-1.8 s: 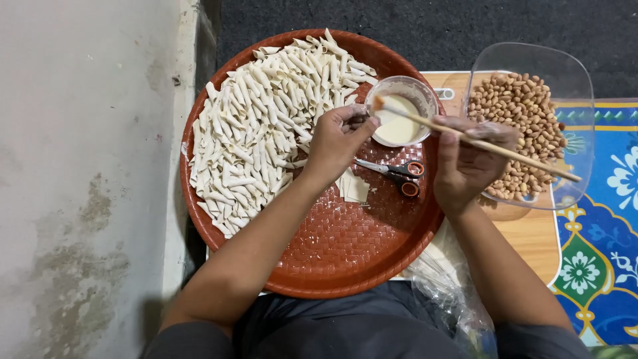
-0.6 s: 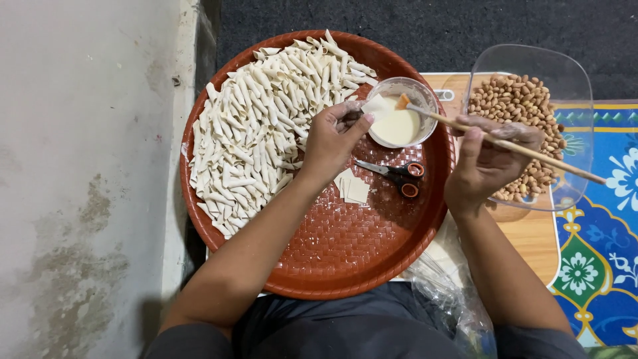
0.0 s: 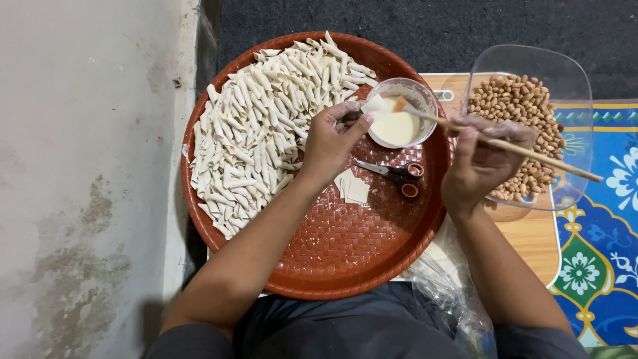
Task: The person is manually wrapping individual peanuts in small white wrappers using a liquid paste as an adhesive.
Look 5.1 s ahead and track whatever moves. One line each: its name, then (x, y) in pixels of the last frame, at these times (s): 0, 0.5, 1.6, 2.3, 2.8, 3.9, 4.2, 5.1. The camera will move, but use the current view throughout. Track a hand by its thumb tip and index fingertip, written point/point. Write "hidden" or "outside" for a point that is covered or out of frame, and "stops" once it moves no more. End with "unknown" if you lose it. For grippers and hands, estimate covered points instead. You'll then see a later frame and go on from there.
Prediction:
wooden brush with orange bristles: (497, 142) (476, 130) (450, 99) stops
small white square wrapper: (378, 107) (375, 108) (371, 109) (383, 121) (394, 127) stops
left hand: (370, 122)/(360, 110) (375, 118)/(371, 118) (365, 122)/(363, 117) (376, 134)/(371, 115) (390, 141)/(383, 130) (395, 152)/(391, 136) (394, 152)/(391, 139) (384, 135)/(387, 134)
right hand: (468, 128)/(524, 119) (460, 115)/(480, 125) (495, 125)/(496, 132) (467, 114)/(467, 111) (407, 135)/(403, 138) (409, 136)/(411, 141) stops

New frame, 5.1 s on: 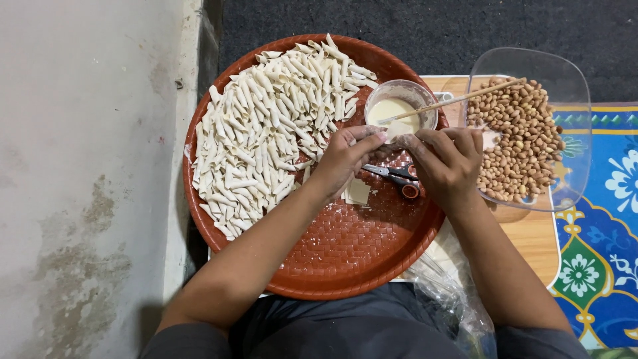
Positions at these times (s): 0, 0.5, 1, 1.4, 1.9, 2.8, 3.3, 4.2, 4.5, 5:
small white square wrapper: (395, 133) (394, 131) (391, 136) (388, 138) (390, 137) (395, 139) (393, 139) (290, 55) hidden hidden
left hand: (383, 136)/(387, 135) (375, 134)/(382, 136) (375, 143)/(387, 139) (375, 147)/(389, 142) (381, 150)/(386, 143) (390, 149)/(386, 150) (395, 147)/(382, 143) (285, 59)/(279, 52) (276, 69)/(282, 72) (348, 191)/(348, 169)
right hand: (411, 135)/(412, 142) (406, 134)/(409, 141) (407, 138)/(406, 140) (411, 137)/(408, 140) (407, 131)/(413, 142) (407, 144)/(406, 139) (413, 152)/(399, 145) (446, 123)/(481, 89) (434, 130)/(461, 87) (435, 120)/(453, 86)

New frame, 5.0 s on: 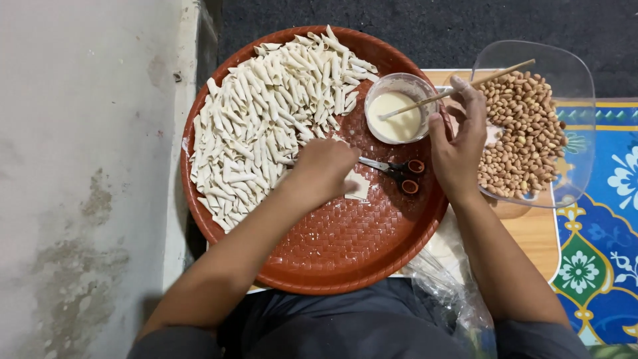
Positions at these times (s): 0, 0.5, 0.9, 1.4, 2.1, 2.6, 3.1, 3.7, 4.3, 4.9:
wooden brush with orange bristles: (457, 90) (464, 96) (458, 97) (460, 110) (469, 137) (480, 141) (476, 143) (469, 147) (491, 150) (464, 154)
small white square wrapper: (358, 187) (358, 187) (362, 187) (374, 133) (384, 112) stops
left hand: (347, 186)/(347, 164) (350, 188)/(354, 172) (354, 196)/(362, 177) (364, 126)/(367, 121) (373, 124)/(369, 114) stops
right hand: (434, 114)/(453, 79) (430, 108)/(451, 88) (427, 108)/(445, 92) (436, 114)/(489, 92) (459, 126)/(479, 130) (474, 124)/(495, 131) (470, 126)/(494, 129) (459, 135)/(490, 134) (487, 136)/(506, 140) (455, 144)/(480, 149)

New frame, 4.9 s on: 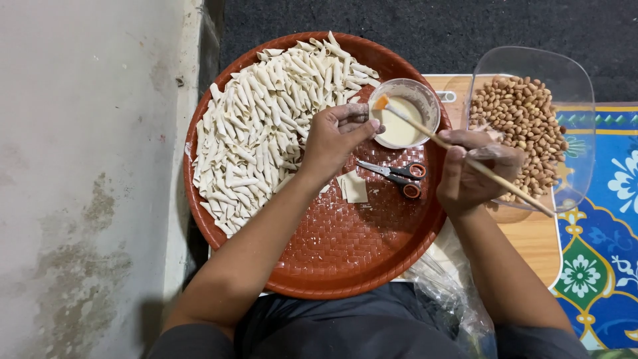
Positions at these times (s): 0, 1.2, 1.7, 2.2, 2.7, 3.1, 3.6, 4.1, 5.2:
wooden brush with orange bristles: (466, 158) (452, 100) stops
small white square wrapper: (382, 113) (371, 107) (380, 115) (391, 124) (392, 126) (392, 126) (398, 130) (398, 127) (399, 135)
left hand: (375, 127)/(370, 113) (369, 124)/(361, 116) (377, 131)/(369, 114) (388, 139)/(376, 125) (388, 141)/(378, 126) (386, 140)/(377, 126) (395, 146)/(388, 132) (392, 148)/(387, 134) (395, 149)/(391, 140)
right hand: (456, 147)/(482, 152) (487, 148)/(486, 136) (466, 109)/(467, 106) (412, 129)/(410, 132) (406, 135)/(404, 141) (405, 137)/(402, 142) (410, 132)/(406, 136) (411, 132)/(408, 134) (413, 134)/(414, 143)

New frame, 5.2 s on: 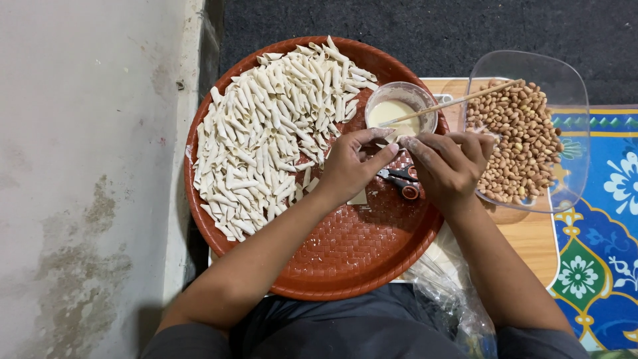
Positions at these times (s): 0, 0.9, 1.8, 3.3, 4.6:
small white square wrapper: (397, 138) (393, 137) (396, 138) (397, 136) (283, 60)
left hand: (393, 151)/(389, 142) (389, 149)/(393, 139) (388, 153)/(395, 147) (399, 147)/(390, 144) (263, 70)/(276, 66)
right hand: (411, 137)/(412, 146) (410, 134)/(413, 140) (407, 136)/(411, 143) (408, 142)/(407, 141) (435, 127)/(463, 92)

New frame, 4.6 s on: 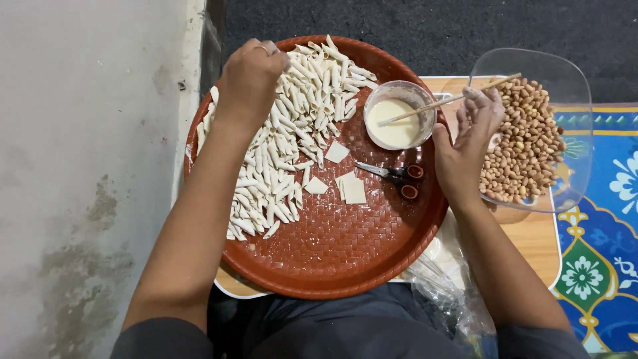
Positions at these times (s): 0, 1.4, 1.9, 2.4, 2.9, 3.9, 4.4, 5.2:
wooden brush with orange bristles: (449, 100) (471, 105) (460, 116) (480, 149) (497, 155) (468, 158) (466, 160) (473, 145)
small white square wrapper: (354, 190) (365, 180) (375, 113) (391, 116) stops
left hand: (266, 70)/(279, 66) (362, 184)/(366, 177) (370, 118)/(361, 117) (380, 122)/(372, 120) (378, 127)/(376, 115) (379, 125)/(375, 116) (381, 132)/(380, 120) (380, 126)/(374, 116)
right hand: (438, 126)/(466, 91) (441, 111)/(455, 104) (433, 119)/(445, 112) (460, 131)/(480, 140) (479, 138)/(499, 145) (443, 136)/(464, 145) (445, 146)/(470, 150) (457, 130)/(473, 136)

